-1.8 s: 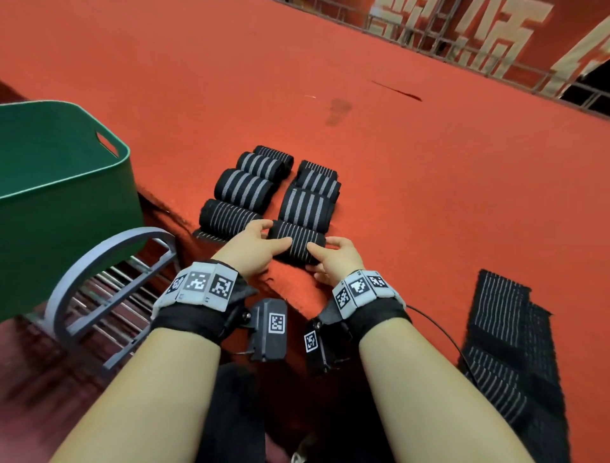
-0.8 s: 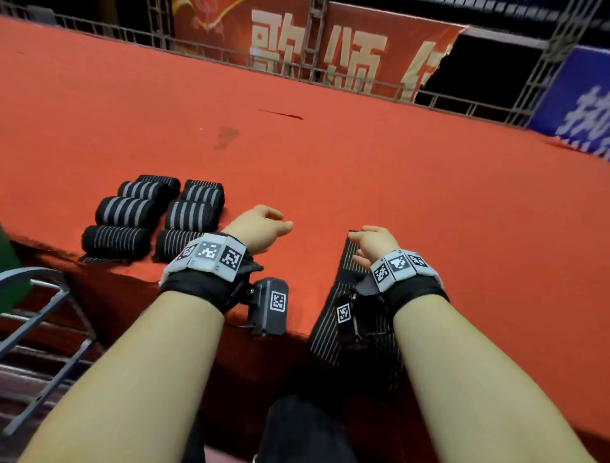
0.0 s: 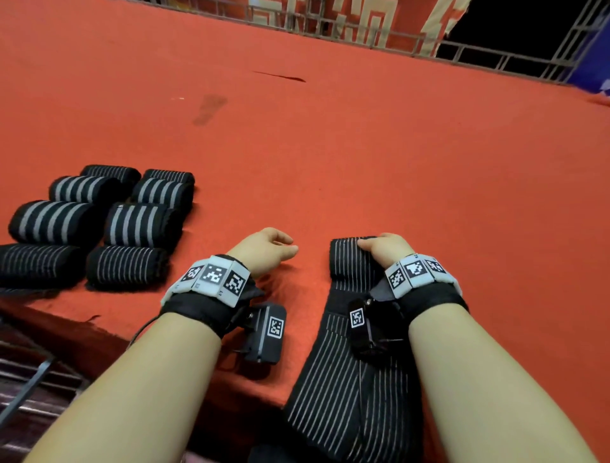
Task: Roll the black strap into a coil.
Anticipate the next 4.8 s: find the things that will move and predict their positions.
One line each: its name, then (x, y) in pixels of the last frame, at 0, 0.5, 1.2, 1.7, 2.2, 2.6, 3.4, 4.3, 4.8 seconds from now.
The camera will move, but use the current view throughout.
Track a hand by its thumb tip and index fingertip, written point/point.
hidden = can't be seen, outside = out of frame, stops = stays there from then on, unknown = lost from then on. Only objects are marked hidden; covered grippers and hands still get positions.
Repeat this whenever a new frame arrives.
black strap with thin white stripes: (338, 334) (291, 296) outside outside (36, 384) (59, 340) (100, 322) (114, 326) (119, 318)
left hand: (299, 246)/(295, 241) (232, 199)/(237, 202) outside outside (59, 164)/(62, 165) (87, 192)/(67, 165) (116, 217)/(81, 187) (123, 236)/(118, 220) (100, 187)/(135, 209)
right hand: (359, 243)/(374, 243) (278, 236)/(272, 209) (82, 118)/(39, 88) (90, 147)/(37, 120) (122, 184)/(70, 170) (141, 195)/(127, 190) (163, 218)/(167, 177) (178, 208)/(180, 212) (186, 245)/(174, 227)

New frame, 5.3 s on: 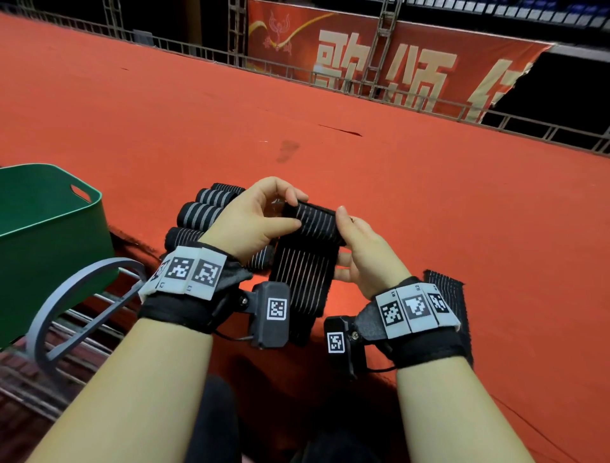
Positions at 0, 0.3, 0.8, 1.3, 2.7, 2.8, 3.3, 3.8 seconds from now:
black strap with thin white stripes: (308, 253) (309, 252) (306, 251) (302, 249) (308, 237) (306, 237) (307, 226) (315, 205)
left hand: (300, 223)/(295, 205) (303, 220)/(295, 185) (301, 222)/(301, 209) (296, 213)/(298, 200) (288, 239)/(290, 214) (285, 245)/(290, 216) (288, 220)/(291, 206) (310, 200)/(301, 195)
right hand: (335, 205)/(322, 215) (327, 212)/(323, 209) (322, 217)/(328, 200) (319, 228)/(326, 205) (327, 244)/(329, 216) (328, 229)/(326, 217) (319, 225)/(326, 214) (321, 209)/(327, 202)

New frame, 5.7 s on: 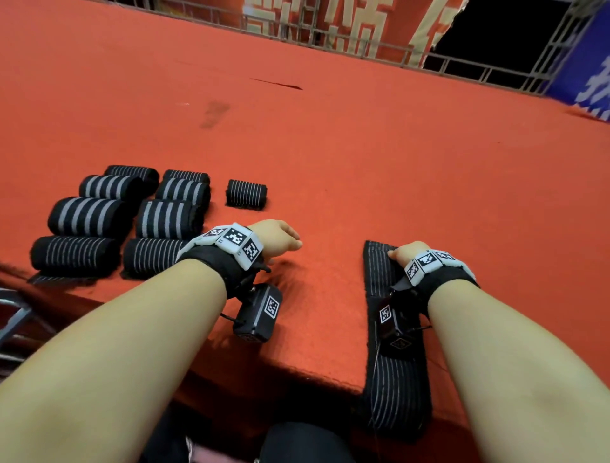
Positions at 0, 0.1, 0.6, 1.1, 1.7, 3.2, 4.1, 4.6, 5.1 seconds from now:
black strap with thin white stripes: (393, 339) (388, 335) (313, 263) (231, 229) (235, 234) (246, 249) (247, 264) (251, 260) (256, 251)
left hand: (301, 242)/(300, 241) (298, 240)/(299, 237) (246, 157)/(245, 167) (189, 104)/(180, 98) (171, 73)/(191, 105) (202, 135)/(214, 129) (179, 180)/(187, 184) (197, 205)/(204, 195) (201, 203)/(202, 181)
right hand: (391, 254)/(397, 251) (378, 244)/(384, 235) (286, 171)/(296, 138) (254, 99)/(258, 84) (248, 99)/(222, 71) (246, 147)/(241, 136) (246, 200)/(233, 188) (235, 212)/(230, 184) (250, 209)/(250, 188)

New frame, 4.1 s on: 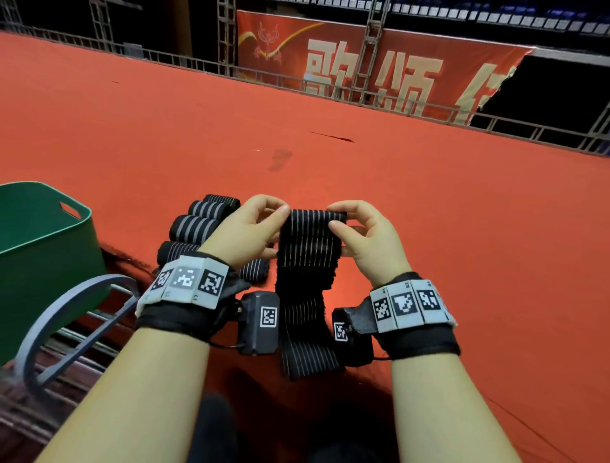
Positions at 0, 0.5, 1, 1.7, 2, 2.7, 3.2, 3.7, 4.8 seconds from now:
black strap with thin white stripes: (308, 282) (312, 278) (317, 271) (307, 269) (309, 260) (305, 255) (309, 264) (309, 252) (310, 258)
left hand: (289, 205)/(292, 209) (299, 223)/(307, 216) (302, 222)/(305, 207) (294, 230)/(294, 207) (299, 223)/(302, 215) (290, 237)/(293, 206) (292, 225)/(301, 222) (291, 246)/(294, 213) (287, 262)/(301, 227)
right hand: (331, 223)/(327, 213) (327, 229)/(329, 210) (334, 230)/(340, 214) (332, 231)/(334, 215) (337, 233)/(342, 213) (339, 226)/(334, 218) (334, 248)/(335, 228) (334, 228)/(329, 222) (330, 246)/(330, 235)

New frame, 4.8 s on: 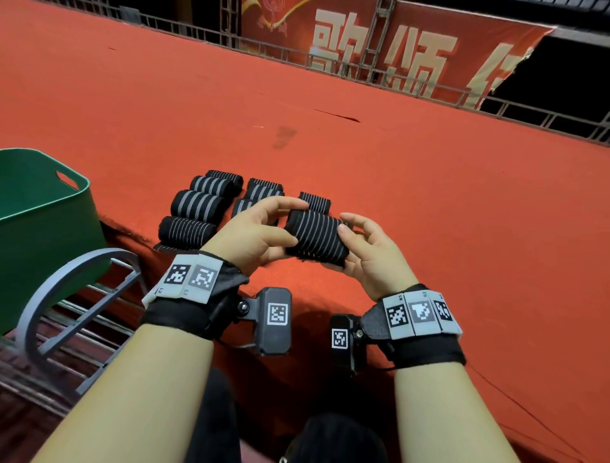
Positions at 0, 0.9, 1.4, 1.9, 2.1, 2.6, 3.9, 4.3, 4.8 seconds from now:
black strap with thin white stripes: (317, 237) (301, 222) (299, 154) outside outside outside outside outside (2, 147)
left hand: (294, 241)/(309, 205) (286, 209)/(288, 198) (277, 138)/(282, 135) outside outside outside outside outside outside
right hand: (338, 226)/(339, 214) (317, 224)/(312, 213) (315, 158)/(309, 147) outside outside outside outside outside outside/(19, 150)

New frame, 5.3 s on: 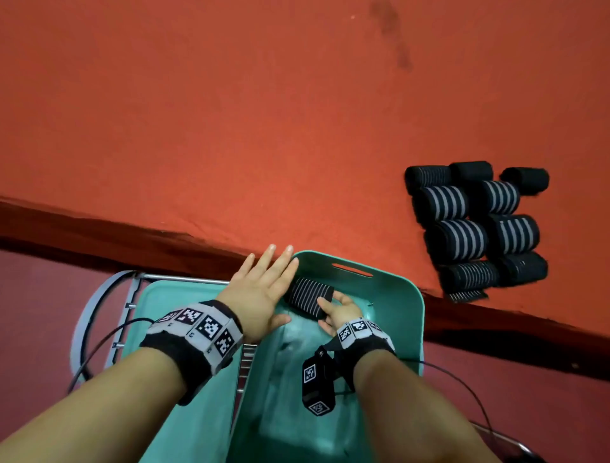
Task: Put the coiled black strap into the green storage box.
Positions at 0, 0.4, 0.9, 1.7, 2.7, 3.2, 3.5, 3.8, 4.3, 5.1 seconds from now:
rolled black pinstriped strap: (469, 277) (469, 277) (469, 277) (469, 277) (456, 279) (462, 283) (477, 283) (481, 275) (348, 291) (300, 331)
left hand: (293, 313)/(297, 255) (295, 321)/(293, 281) (307, 319)/(312, 261) (443, 306)/(438, 238) (492, 269)/(472, 241) (480, 272)/(463, 246) (469, 275)/(452, 248) (438, 285)/(425, 254) (292, 328)/(281, 268) (290, 322)/(283, 270)
right hand: (316, 300)/(325, 292) (314, 307)/(323, 303) (322, 304)/(330, 299) (496, 284)/(492, 282) (466, 268)/(469, 280) (473, 281)/(470, 288) (487, 279)/(482, 285) (492, 275)/(488, 271) (353, 295)/(359, 292) (304, 332)/(309, 333)

